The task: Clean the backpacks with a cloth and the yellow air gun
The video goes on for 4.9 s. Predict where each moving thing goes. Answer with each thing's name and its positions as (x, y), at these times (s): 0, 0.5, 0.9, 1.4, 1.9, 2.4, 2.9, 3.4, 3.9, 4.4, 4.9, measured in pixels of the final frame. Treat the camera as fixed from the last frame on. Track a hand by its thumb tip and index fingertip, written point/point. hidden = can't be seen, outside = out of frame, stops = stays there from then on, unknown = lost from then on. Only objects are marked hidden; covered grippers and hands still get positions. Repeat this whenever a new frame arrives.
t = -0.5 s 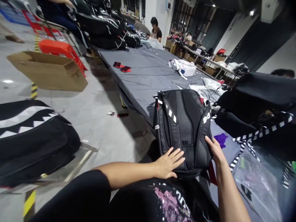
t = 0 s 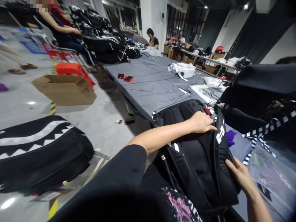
black backpack with striped straps: (197, 154) (195, 149) (187, 150) (193, 150) (190, 144) (195, 137) (195, 142) (204, 147) (201, 153) (195, 144) (193, 139)
purple cloth: (230, 138) (230, 138) (230, 138) (230, 138) (230, 138) (230, 138) (228, 135) (233, 143) (242, 159) (243, 167) (221, 148)
left hand: (216, 132)/(207, 125) (194, 122)/(182, 117) (208, 133)/(193, 124) (207, 144)/(205, 137) (210, 145)/(207, 138) (214, 140)/(208, 137) (213, 141)/(207, 137) (227, 158)/(221, 153) (222, 153)/(221, 149) (213, 149)/(213, 147) (211, 149)/(212, 146)

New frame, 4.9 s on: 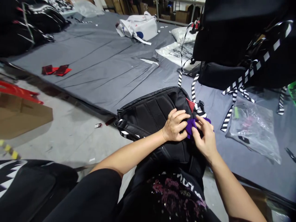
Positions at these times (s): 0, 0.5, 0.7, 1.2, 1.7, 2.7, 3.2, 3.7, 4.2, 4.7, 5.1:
black backpack with striped straps: (163, 126) (165, 123) (164, 126) (162, 122) (161, 121) (167, 119) (168, 120) (166, 126) (163, 122) stops
purple cloth: (195, 126) (198, 125) (198, 128) (198, 128) (196, 120) (223, 126) (215, 123) (218, 126) (208, 125) (191, 123) (189, 121)
left hand: (187, 129)/(186, 126) (187, 127)/(186, 124) (187, 127)/(186, 124) (186, 127)/(186, 125) (187, 126)/(186, 124) (186, 125)/(187, 123) (187, 124)/(186, 123) (185, 126)/(184, 122) (184, 126)/(184, 123) stops
right hand: (193, 128)/(194, 117) (195, 131)/(194, 121) (195, 129)/(196, 119) (202, 134)/(203, 123) (192, 123)/(202, 109) (231, 125)/(228, 123) (216, 122)/(217, 117) (204, 129)/(204, 127) (216, 123)/(213, 123) (192, 126)/(191, 122) (191, 128)/(189, 121)

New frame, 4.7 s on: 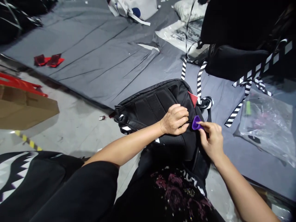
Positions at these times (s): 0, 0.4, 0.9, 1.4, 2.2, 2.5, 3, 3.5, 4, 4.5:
black backpack with striped straps: (164, 122) (163, 121) (166, 133) (167, 128) (158, 192) (170, 170) (174, 151) (176, 151) (174, 149) (173, 150)
purple cloth: (197, 123) (195, 121) (191, 119) (187, 117) (209, 157) (207, 143) (209, 141) (209, 139) (208, 137) (213, 134)
left hand: (187, 123)/(187, 120) (186, 124)/(187, 119) (184, 126)/(180, 116) (186, 125)/(179, 114) (192, 197)/(176, 168) (187, 144)/(184, 139) (185, 125)/(204, 104) (182, 126)/(203, 105) (183, 124)/(193, 103) (181, 120)/(190, 105)
right hand: (198, 125)/(197, 121) (197, 127)/(194, 120) (191, 124)/(190, 117) (192, 122)/(190, 116) (212, 177)/(207, 165) (204, 151)/(202, 143) (196, 143)/(191, 140) (195, 143)/(191, 140) (197, 141)/(193, 136) (179, 139)/(181, 133)

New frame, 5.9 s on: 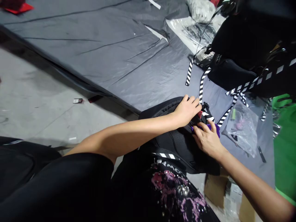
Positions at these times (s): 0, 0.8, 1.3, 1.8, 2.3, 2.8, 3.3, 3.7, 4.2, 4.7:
black backpack with striped straps: (179, 136) (180, 136) (181, 142) (183, 146) (186, 149) (185, 145) (181, 144) (178, 142) (178, 140) (177, 137)
purple cloth: (214, 129) (211, 130) (206, 125) stops
left hand: (193, 114)/(199, 106) (193, 113)/(198, 106) (182, 118)/(200, 102) (177, 118)/(197, 95) (180, 114)/(196, 98) (177, 111)/(194, 97) (177, 110)/(191, 91) (176, 110)/(189, 92) stops
right hand: (195, 134)/(190, 129) (188, 131)/(187, 124) (188, 131)/(189, 127) (185, 131)/(186, 126) (185, 131)/(187, 128) (185, 131)/(184, 122) (178, 128)/(179, 119) (177, 126)/(177, 118) (176, 126)/(177, 116) (175, 128)/(176, 114)

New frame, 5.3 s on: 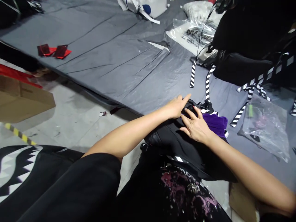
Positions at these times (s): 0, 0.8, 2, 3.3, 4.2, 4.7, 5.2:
black backpack with striped straps: (185, 142) (187, 144) (189, 145) (191, 149) (186, 151) (187, 152) (183, 137)
left hand: (181, 113)/(191, 95) (181, 112)/(191, 95) (185, 114)/(193, 97) (186, 115)/(193, 98) (178, 128)/(175, 102) (177, 128)/(172, 105) (175, 127)/(167, 104)
right hand: (182, 129)/(183, 119) (184, 130)/(185, 121) (291, 136)/(284, 132) (285, 152)/(278, 154) (193, 124)/(190, 126) (185, 121)/(183, 120) (187, 118)/(184, 117)

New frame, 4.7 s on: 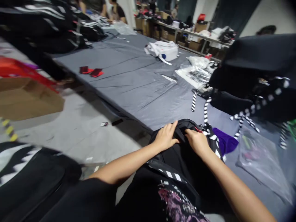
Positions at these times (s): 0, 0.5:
black backpack with striped straps: (187, 163) (185, 149)

